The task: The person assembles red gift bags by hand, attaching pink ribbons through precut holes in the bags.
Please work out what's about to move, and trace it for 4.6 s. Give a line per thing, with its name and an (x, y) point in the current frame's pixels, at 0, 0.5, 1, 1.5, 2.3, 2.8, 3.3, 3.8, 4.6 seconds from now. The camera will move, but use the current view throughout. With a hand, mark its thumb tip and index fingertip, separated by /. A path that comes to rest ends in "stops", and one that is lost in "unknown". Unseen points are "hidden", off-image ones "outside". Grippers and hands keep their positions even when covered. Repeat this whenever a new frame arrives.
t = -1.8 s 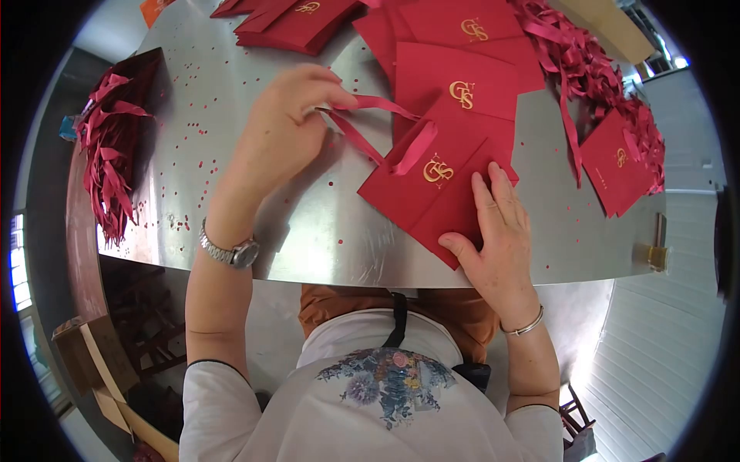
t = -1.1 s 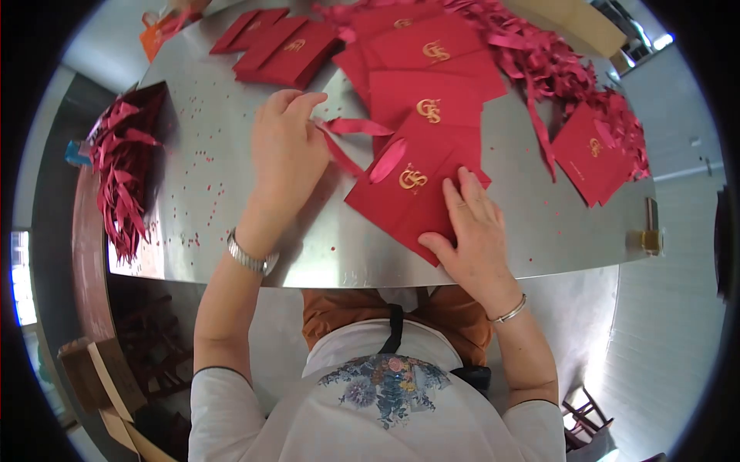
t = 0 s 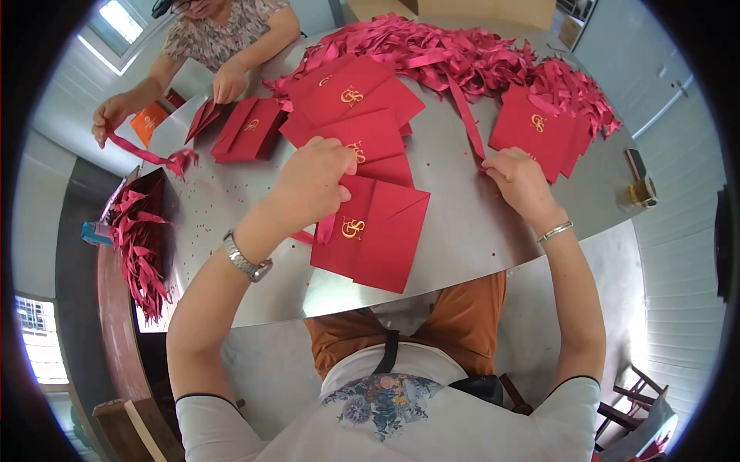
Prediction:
red gift bag with gold logo: (370, 233) (353, 258) (357, 264) (349, 271) (349, 278) (343, 274) (344, 275) (351, 273) (361, 269)
pink satin ribbon: (324, 231) (321, 166) (337, 183) (346, 194) (340, 203) (335, 200) (341, 201) (340, 203) (348, 200)
pink satin ribbon: (468, 120) (468, 205) (456, 237) (439, 235) (412, 230) (415, 225) (433, 230) (366, 238) (379, 243)
left hand: (340, 189)/(342, 171) (289, 253)/(295, 250) (351, 228)/(344, 206) (348, 240)/(342, 224) (339, 245)/(339, 234) (333, 230)/(341, 220) (337, 232)/(345, 228) (270, 212)/(273, 203) (313, 268)/(310, 250)
right hand: (495, 171)/(491, 166) (467, 169)/(459, 167) (375, 229)/(380, 225) (366, 234)/(368, 230) (352, 236)/(357, 233) (350, 235)/(348, 216) (351, 239)/(355, 222) (364, 251)/(357, 202) (473, 298)/(452, 255)

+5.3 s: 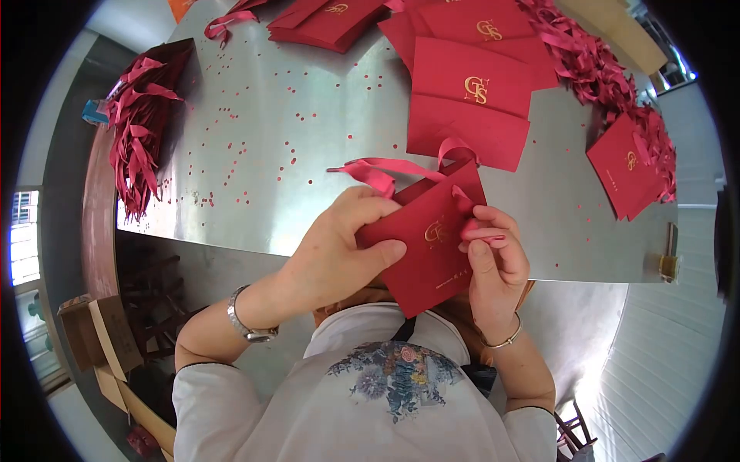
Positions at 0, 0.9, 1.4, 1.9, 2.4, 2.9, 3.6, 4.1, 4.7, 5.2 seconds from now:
red gift bag with gold logo: (430, 243) (434, 201) (427, 197) (428, 200) (439, 190) (443, 188) (445, 181) (440, 183) (431, 182) (437, 197)
pink satin ribbon: (454, 146) (476, 119) (470, 112) (462, 112) (455, 92) (457, 91) (461, 86) (456, 93) hidden hidden
pink satin ribbon: (465, 206) (486, 168) (479, 156) (483, 132) (472, 129) (471, 132) (475, 132) (474, 142) (449, 164) (430, 181)
left hand: (397, 241)/(402, 218) (406, 181)/(410, 170) (408, 176)/(412, 164) (399, 179)/(407, 161) (399, 173)/(406, 157) (396, 168)/(401, 157) (400, 161)/(403, 161) (399, 163)/(411, 160) (398, 158)/(406, 155) (395, 161)/(403, 159)
right hand: (464, 244)/(463, 236) (429, 185)/(436, 185) (420, 176)/(430, 181) (419, 174)/(433, 182) (420, 167)/(432, 180) (420, 168)/(432, 174) (419, 169)/(433, 175) (414, 177)/(436, 186) (430, 180)/(450, 182) (435, 151)/(431, 144)

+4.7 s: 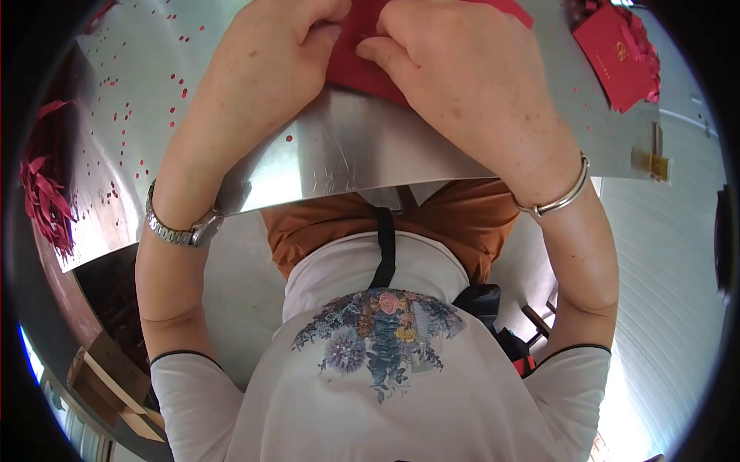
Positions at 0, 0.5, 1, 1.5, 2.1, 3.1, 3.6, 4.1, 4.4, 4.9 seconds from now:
red gift bag with gold logo: (387, 52) (403, 70) (410, 102) (443, 121) (434, 118) (434, 112) (456, 106) (502, 110) (635, 95) (623, 75)
pink satin ribbon: hidden hidden hidden outside (387, 10) hidden hidden hidden hidden hidden
pink satin ribbon: (412, 18) (386, 49) (384, 63) (421, 62) (412, 66) (434, 53) (458, 44) (529, 62) (656, 72) (645, 72)
left hand: (327, 27)/(338, 21) (322, 34)/(336, 27) (319, 33)/(330, 24) (246, 16)/(255, 13) outside (424, 1)/outside outside (437, 45)/(422, 38) outside outside
right hand: (386, 50)/(418, 49) outside (390, 32)/(392, 33) (465, 12)/outside (461, 131)/(474, 94) (476, 141)/(471, 110) (479, 144)/(474, 117) (550, 125)/(562, 101) (651, 134)/(645, 121) (617, 98)/(649, 104)

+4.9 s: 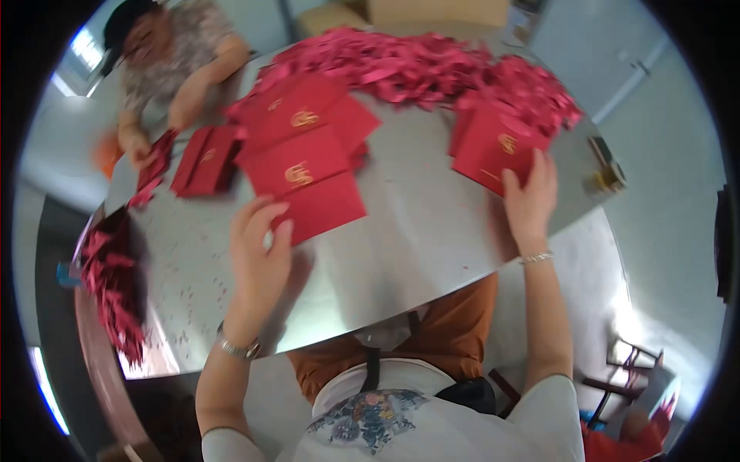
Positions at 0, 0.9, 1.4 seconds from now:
red gift bag with gold logo: (306, 187) (332, 253) (338, 271)
bunch of pink ribbons: hidden (386, 103) (417, 161)
left hand: (284, 225)/(279, 206) (303, 233)/(291, 210) (307, 241)/(302, 225)
right hand: (507, 173)/(536, 150) (395, 130)/(399, 126) (454, 214)/(453, 196)

